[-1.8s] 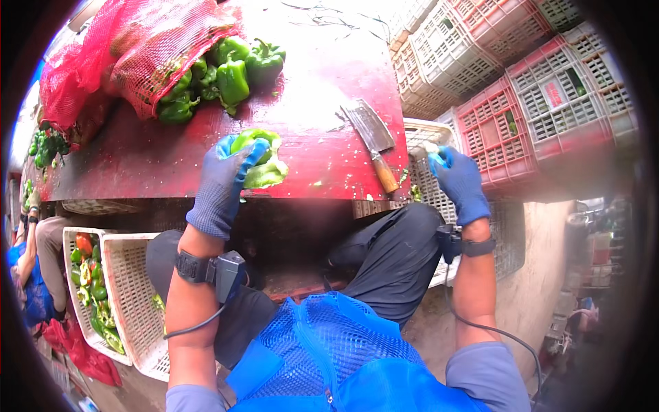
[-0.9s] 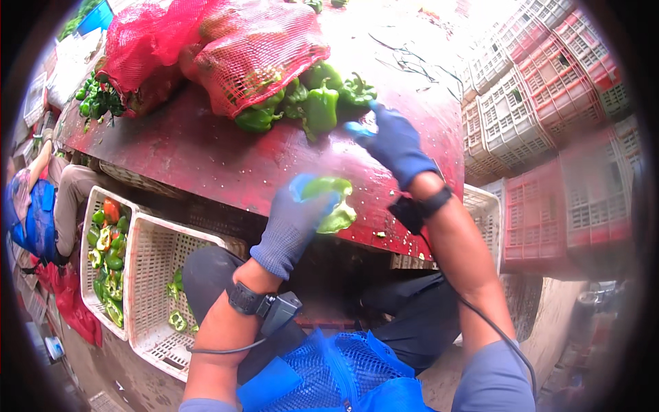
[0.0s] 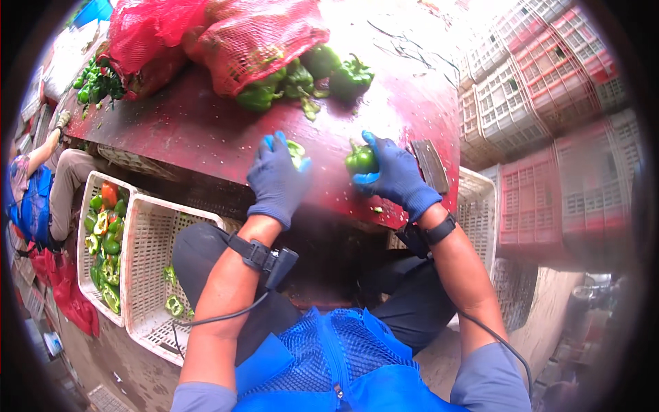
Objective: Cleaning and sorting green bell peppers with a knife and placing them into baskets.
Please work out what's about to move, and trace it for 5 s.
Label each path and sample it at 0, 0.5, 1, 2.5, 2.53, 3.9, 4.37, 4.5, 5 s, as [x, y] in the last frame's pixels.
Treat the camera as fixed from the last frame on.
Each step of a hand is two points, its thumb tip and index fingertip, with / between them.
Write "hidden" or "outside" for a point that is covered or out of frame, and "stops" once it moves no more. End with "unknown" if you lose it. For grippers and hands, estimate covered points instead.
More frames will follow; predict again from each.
elongated green bell pepper: [361, 162] [365, 193] [362, 208] [350, 216] [350, 215] [381, 200] [392, 202] [392, 203] [365, 202]
left hand: [303, 160]/[278, 135] [339, 192]/[337, 188] [340, 202]/[336, 211] [349, 197]/[371, 191] [349, 197]/[371, 192] [369, 182]/[383, 195] [374, 208]/[381, 196] [376, 216]/[376, 196] [344, 216]/[348, 194]
right hand: [359, 173]/[368, 134] [367, 205]/[381, 167] [362, 207]/[372, 177] [345, 205]/[357, 186] [346, 205]/[357, 186] [381, 187]/[378, 166] [408, 154]/[399, 153] [416, 153]/[404, 154] [390, 162]/[387, 167]

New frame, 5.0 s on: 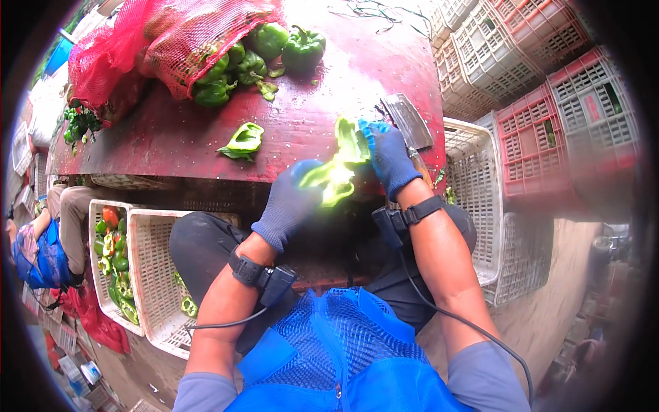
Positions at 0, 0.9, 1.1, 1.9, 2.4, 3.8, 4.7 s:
elongated green bell pepper: [336, 171] [319, 184] [307, 176] [313, 176] [318, 209] [311, 210] [330, 197]
left hand: [316, 190]/[319, 167] [303, 191]/[305, 167] [295, 187]/[296, 162] [306, 189]/[308, 161] [316, 187]/[316, 178] [307, 178]/[306, 177] [314, 167]/[309, 169]
right hand: [360, 124]/[360, 130] [362, 137]/[368, 133] [360, 137]/[368, 127] [325, 184]/[333, 167] [329, 205]/[328, 180] [319, 196]/[330, 181] [343, 148]/[355, 149]

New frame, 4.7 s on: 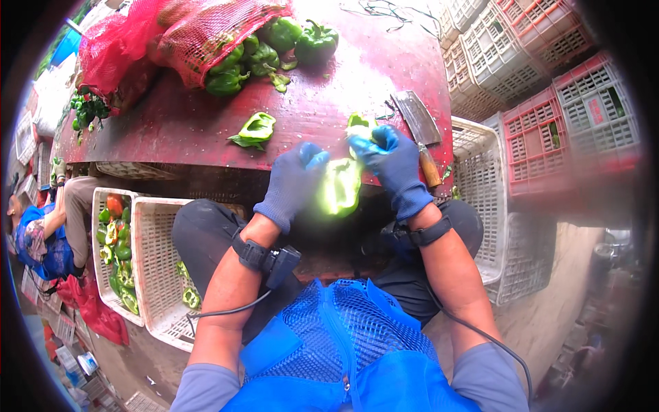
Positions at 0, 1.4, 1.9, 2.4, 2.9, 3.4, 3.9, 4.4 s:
hollow green pepper half: [254, 131] [251, 121] [281, 122] [147, 152] hidden hidden hidden hidden
elongated green bell pepper: [339, 187] [264, 130] [299, 136] [161, 160] hidden hidden hidden hidden
long green pepper half: [360, 126] [360, 134] [318, 128] [174, 133] hidden hidden hidden hidden
small green pepper scraps: [279, 81] [279, 81] [279, 81] [279, 81] [279, 81] [279, 81] [285, 75] [274, 102]
left hand: [324, 158]/[319, 160] [255, 122]/[246, 118] [285, 120]/[271, 120] [142, 154]/[158, 150] [162, 258]/[158, 252] [319, 122]/[310, 97] [329, 130]/[314, 107] [329, 118]/[313, 95]
right hand: [354, 140]/[364, 142] [356, 140]/[380, 130] [326, 134]/[331, 138] [188, 151]/[188, 138] [197, 150]/[200, 140] [288, 95]/[306, 69] [286, 81]/[299, 72] [276, 111]/[282, 103]

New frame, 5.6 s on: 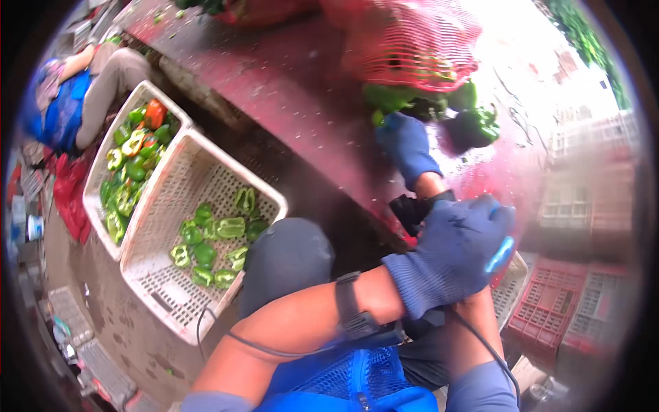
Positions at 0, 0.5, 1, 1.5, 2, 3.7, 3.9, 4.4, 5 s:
large ribbed green bell pepper: [474, 127] [474, 127] [472, 123] [468, 125] [453, 211] [436, 248] [431, 246] [432, 250] [439, 257]
left hand: [503, 244]/[502, 214] [507, 236]/[516, 205] [495, 248]/[504, 218] [485, 249]/[498, 222] [439, 201]/[422, 188] [433, 236]/[454, 235] [431, 231]/[452, 229] [433, 236]/[451, 238] [429, 265]/[435, 256]
right hand: [370, 128]/[381, 123] [322, 131]/[330, 113] [464, 125]/[489, 113] [481, 115]/[484, 116] [459, 229]/[463, 220] [426, 232]/[445, 219] [425, 227]/[444, 215] [431, 224]/[451, 215] [435, 241]/[454, 223]

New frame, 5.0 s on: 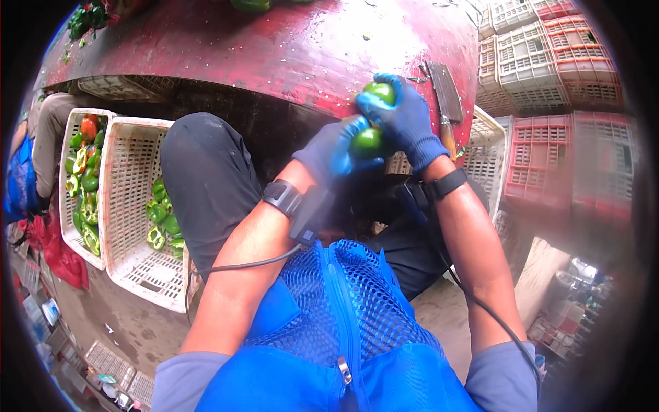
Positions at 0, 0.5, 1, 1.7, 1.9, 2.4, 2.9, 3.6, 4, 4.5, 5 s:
large ribbed green bell pepper: [372, 118] [379, 130] [399, 116] [407, 84] [402, 99] [382, 131] [343, 94] [334, 96] [334, 92] [340, 83] [339, 83]
smooth green pepper half: hidden [365, 153] [366, 151] [133, 206] hidden hidden hidden hidden hidden hidden hidden
left hand: [368, 133]/[375, 125] [369, 148]/[372, 134] [373, 155]/[383, 136] [115, 199]/[102, 187] [139, 168]/[112, 144] [398, 126]/[397, 97] [344, 80]/[344, 83] [329, 90]/[322, 77] [328, 84]/[319, 72] [336, 77]/[325, 70] [333, 82]/[322, 76]
right hand: [357, 101]/[377, 81] [389, 86]/[394, 79] [430, 79]/[413, 68] [436, 71]/[424, 55] [428, 85]/[429, 60] [402, 82]/[377, 88] [394, 98]/[383, 103] [344, 127]/[354, 126] [338, 125]/[348, 123] [345, 115]/[360, 111] [348, 116]/[364, 109]

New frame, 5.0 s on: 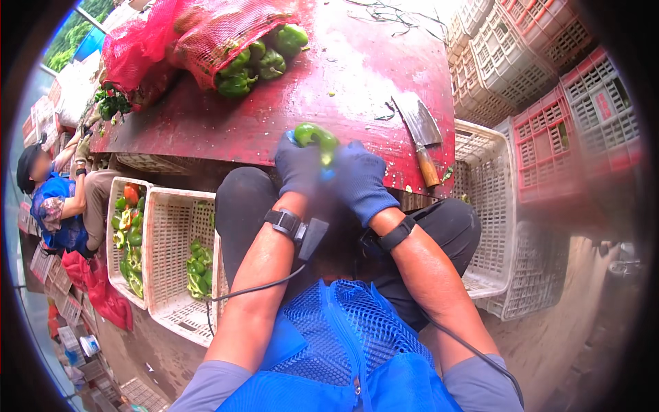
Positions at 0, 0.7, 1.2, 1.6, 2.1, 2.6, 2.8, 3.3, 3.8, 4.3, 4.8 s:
large ribbed green bell pepper: [316, 142] [326, 154] [327, 150] [324, 154] [327, 145] [338, 126] [353, 117] [352, 117] [348, 122] [351, 125] [351, 127]
left hand: [313, 142]/[304, 139] [331, 148]/[321, 128] [338, 135]/[317, 133] [335, 127]/[312, 129] [329, 121]/[308, 136] [324, 124]/[319, 139] [327, 134]/[320, 141] [337, 128]/[331, 109] [335, 138]/[334, 127] [329, 143]/[336, 131] [328, 145]/[333, 135]
right hand: [327, 169]/[342, 159] [322, 171]/[338, 157] [325, 169]/[339, 156] [331, 166]/[345, 156] [345, 158]/[350, 153] [346, 141]/[358, 148] [347, 140]/[353, 145] [349, 137]/[349, 144] [346, 144]/[344, 149] [350, 151]/[362, 151] [361, 148]/[373, 148]

